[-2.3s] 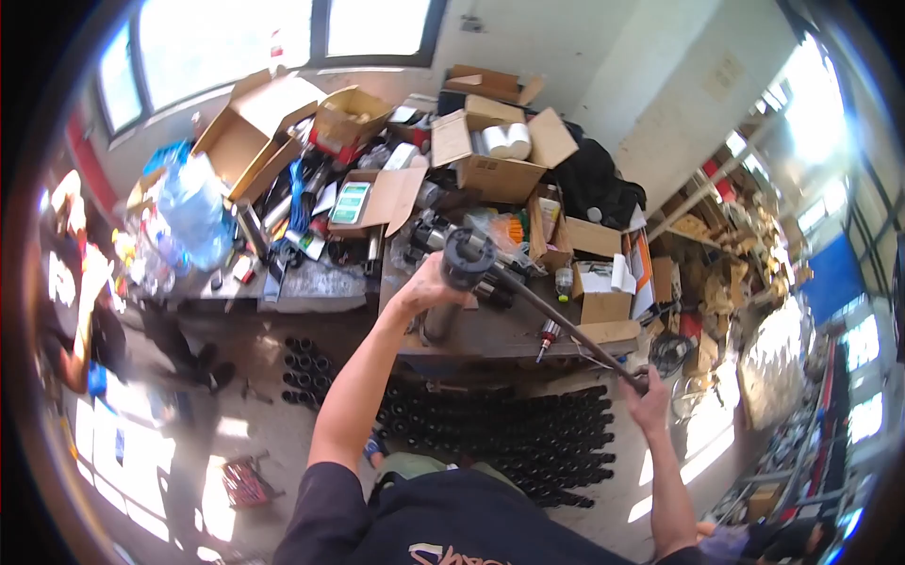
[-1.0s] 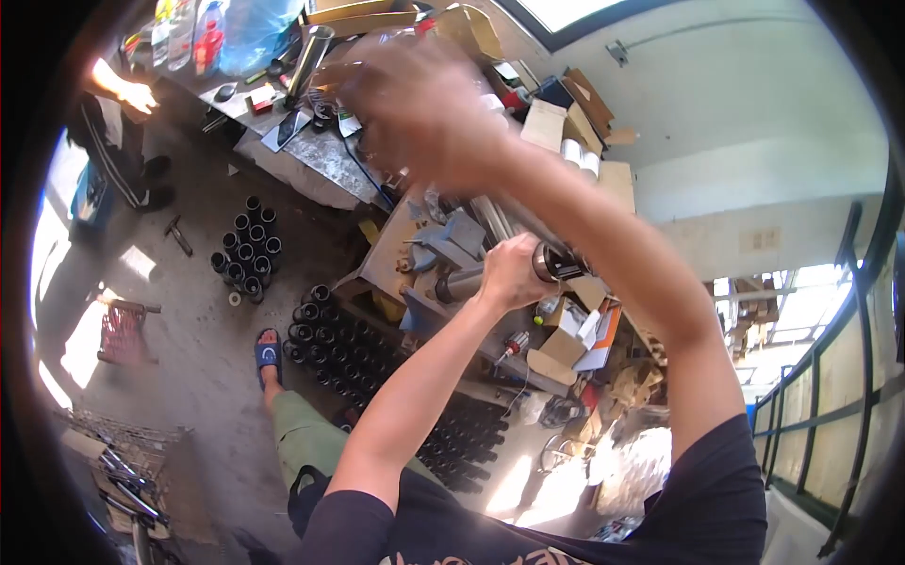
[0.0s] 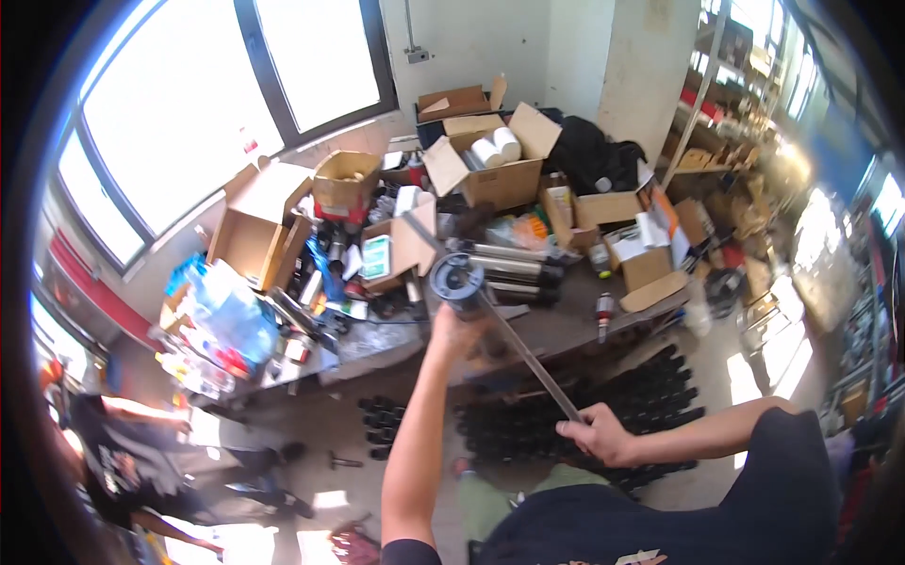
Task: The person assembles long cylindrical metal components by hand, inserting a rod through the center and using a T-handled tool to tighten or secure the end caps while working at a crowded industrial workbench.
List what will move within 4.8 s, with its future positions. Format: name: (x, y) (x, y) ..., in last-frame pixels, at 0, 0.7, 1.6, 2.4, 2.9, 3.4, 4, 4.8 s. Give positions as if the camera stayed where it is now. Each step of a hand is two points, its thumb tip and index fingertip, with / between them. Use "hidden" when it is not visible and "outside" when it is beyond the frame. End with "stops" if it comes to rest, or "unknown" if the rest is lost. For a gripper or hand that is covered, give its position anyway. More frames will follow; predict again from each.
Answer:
long dark metal rod: (506, 332) (488, 289) (510, 279) (603, 269) (749, 303) (621, 381) (611, 384) (633, 371)
steel cylinder with black end caps: (471, 311) (476, 310) (476, 310) (473, 318) (451, 365) (494, 396) (503, 380) (505, 392)
left hand: (492, 319)/(480, 299) (432, 399)/(417, 399) (414, 289)/(379, 271) (482, 340)/(498, 302) (451, 403)/(416, 368) (466, 397)/(516, 396) (467, 374)/(523, 366) (482, 379)/(516, 370)
right hand: (560, 429)/(575, 446) (483, 208)/(484, 198) (601, 245)/(607, 240) (596, 268)/(596, 268) (653, 399)/(654, 405) (608, 423)/(612, 434) (608, 428)/(608, 440) (625, 426)/(633, 446)

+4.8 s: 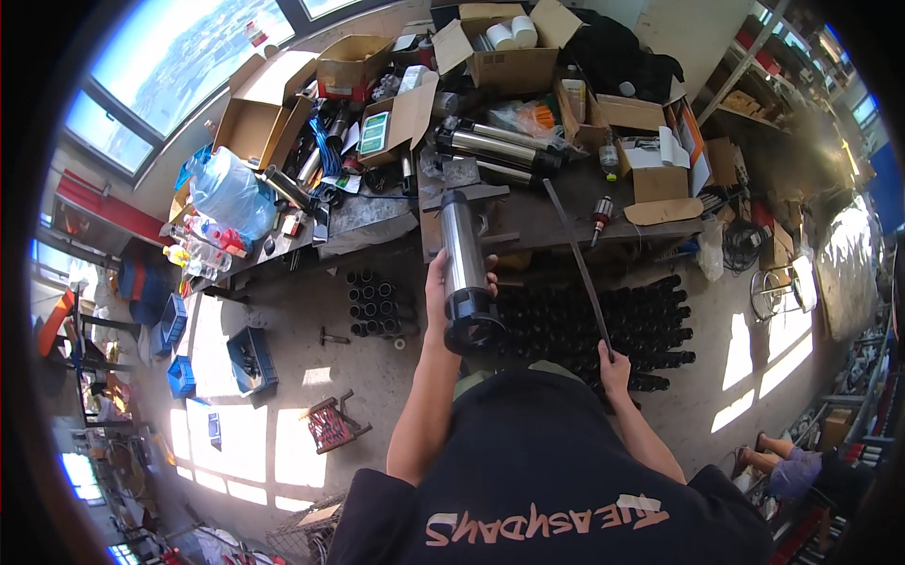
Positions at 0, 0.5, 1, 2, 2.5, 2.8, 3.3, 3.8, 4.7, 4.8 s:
long dark metal rod: (581, 264) (564, 196) (565, 160) (563, 165) (604, 235) (584, 242) (590, 245) (573, 243) stops
steel cylinder with black end caps: (464, 268) (453, 181) (449, 171) (438, 175) (479, 208) (460, 161) (456, 211) (430, 231) (446, 249) (443, 248)
left hand: (439, 250)/(480, 247) (439, 163)/(462, 168) (433, 151)/(465, 174) (424, 160)/(448, 172) (468, 215)/(497, 187) (418, 172)/(450, 135) (436, 208)/(482, 209) (380, 242)/(434, 213) (415, 240)/(465, 229) (407, 241)/(467, 238)
right hand: (603, 343)/(607, 367) (632, 278)/(641, 293) (656, 218)/(674, 227) (666, 212)/(678, 233) (615, 302)/(619, 333) (595, 311)/(593, 341) (577, 289)/(574, 302) (575, 305)/(573, 311) (572, 347)/(576, 350) (572, 348)/(576, 351)

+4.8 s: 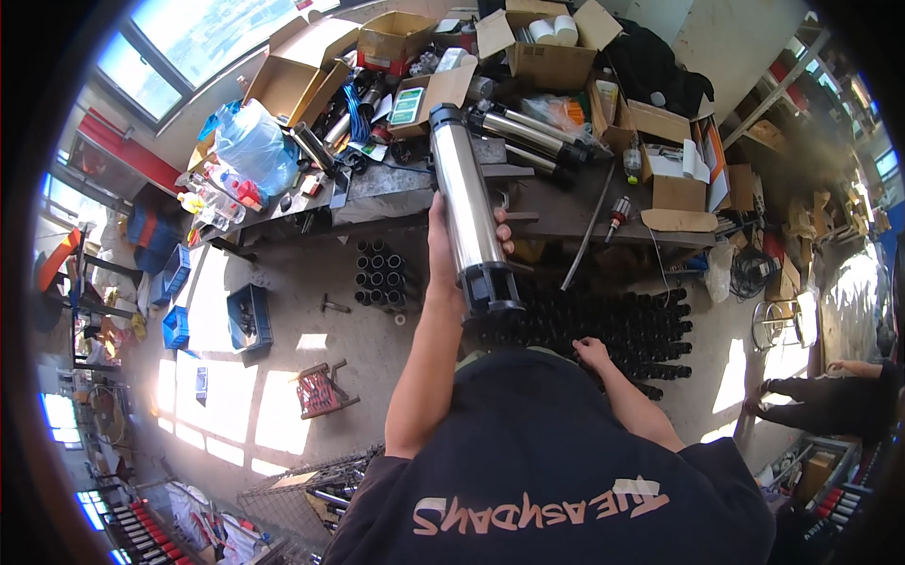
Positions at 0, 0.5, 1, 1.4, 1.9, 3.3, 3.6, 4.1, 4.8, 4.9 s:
steel cylinder with black end caps: (468, 208) (460, 220) (459, 219) (457, 208) (473, 226) (475, 207) (472, 218) (456, 217) (479, 232) (478, 229)
left hand: (435, 193)/(493, 200) (432, 208)/(479, 211) (431, 211)/(477, 198) (415, 203)/(464, 194) (447, 209)/(487, 217) (441, 219)/(496, 204) (443, 213)/(500, 221) (428, 213)/(482, 211) (452, 210)/(494, 219) (450, 209)/(496, 217)
right hand: (574, 342)/(577, 346) (589, 362)/(594, 366) (578, 348)/(581, 352) (588, 360)/(589, 366) (590, 352)/(593, 357) (576, 348)/(580, 349) (584, 359)/(589, 359) (574, 353)/(580, 353) (583, 357)/(588, 360) (582, 355)/(588, 358)

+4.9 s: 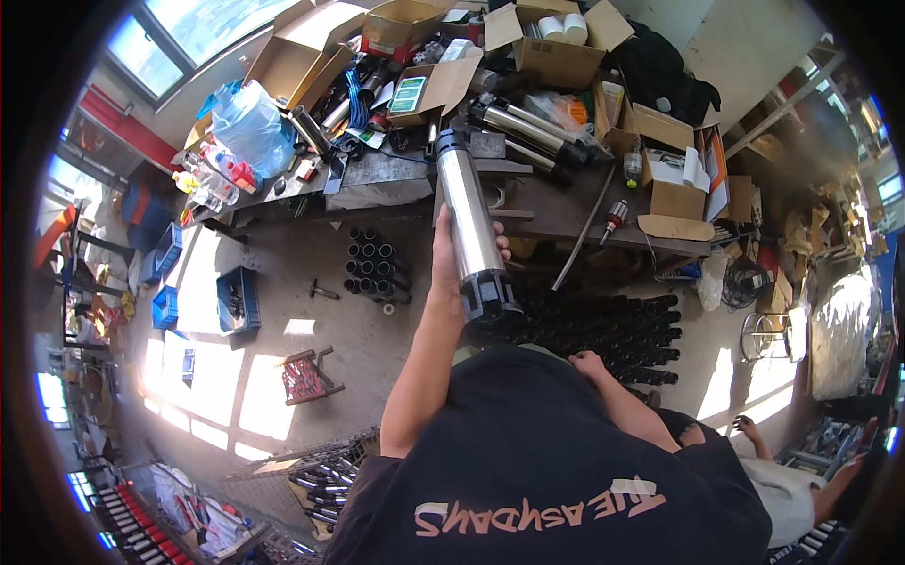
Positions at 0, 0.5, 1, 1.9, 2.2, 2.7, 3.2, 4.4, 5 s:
long dark metal rod: (585, 230) (585, 230) (601, 232) (602, 132) (525, 103) (629, 209) (601, 205) hidden hidden
steel cylinder with black end caps: (471, 226) (472, 226) (476, 219) (488, 143) (482, 149) (498, 176) (481, 163) (421, 281) (426, 266)
steel cylinder with black end caps: (351, 285) (351, 285) (351, 285) (351, 285) (351, 285) (351, 285) (351, 285) (350, 279) (361, 314)
left hand: (444, 204)/(490, 214) (444, 185)/(495, 205) (452, 188)/(500, 206) (474, 130)/(492, 133) (474, 138)/(493, 136) (480, 173)/(520, 178) (477, 192)/(511, 174) (363, 298)/(354, 282) (363, 329)/(364, 338)
right hand: (568, 356)/(574, 360) (567, 298)/(577, 293) (580, 256)/(573, 267) (675, 236)/(691, 246) (666, 175)/(681, 176) (640, 310)/(643, 332) (569, 266)/(568, 279) (420, 288)/(430, 275) (423, 273)/(429, 260)

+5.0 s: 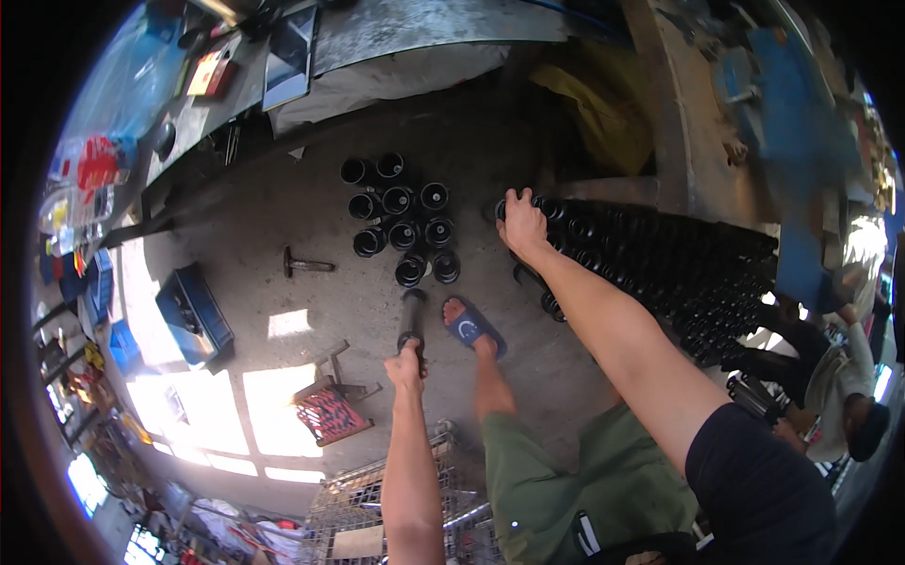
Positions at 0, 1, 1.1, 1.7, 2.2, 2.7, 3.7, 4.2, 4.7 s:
long dark metal rod: hidden (783, 193) (803, 187) (834, 308) (882, 306) hidden hidden hidden hidden
right hand: (504, 225)/(511, 200) (769, 233)/(745, 236) (775, 237)/(755, 249) (801, 419)/(790, 430) (858, 414)/(853, 418) unknown

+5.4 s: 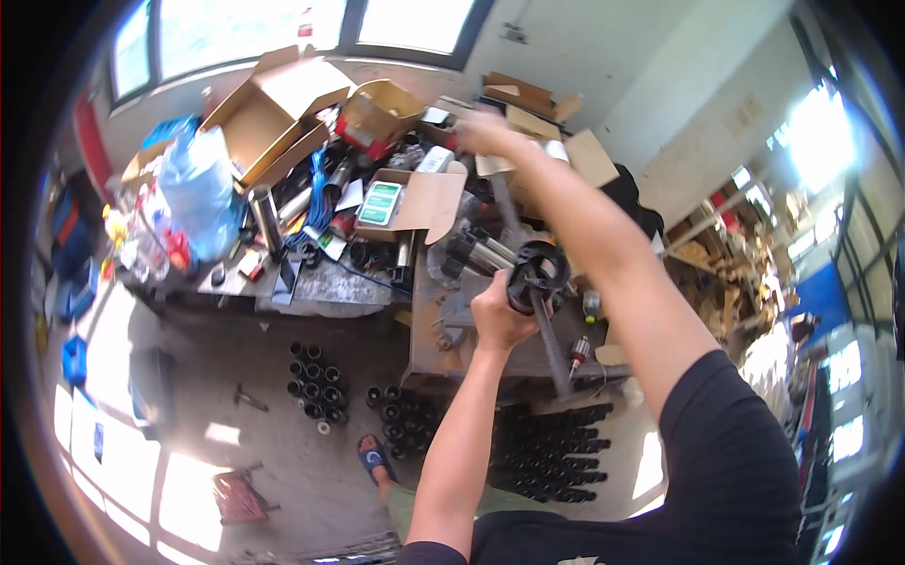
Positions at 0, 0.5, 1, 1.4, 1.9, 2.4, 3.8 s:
long dark metal rod: (526, 268) (578, 340) (645, 259) (614, 343) (517, 375) (499, 292) (555, 340)
steel cylinder with black end caps: (509, 294) (506, 301) (538, 317) (519, 307) stops
left hand: (545, 295)/(519, 270) (543, 284)/(509, 270) (580, 302)/(550, 283) (556, 289)/(526, 273) (373, 430)/(366, 423) (405, 382)/(383, 393) (487, 194)/(457, 201)
right hand: (474, 149)/(476, 146) (617, 462)/(620, 456) (592, 177)/(590, 177) (630, 460)/(644, 420) (446, 434)/(450, 456) (567, 237)/(584, 205) (601, 429)/(620, 444)

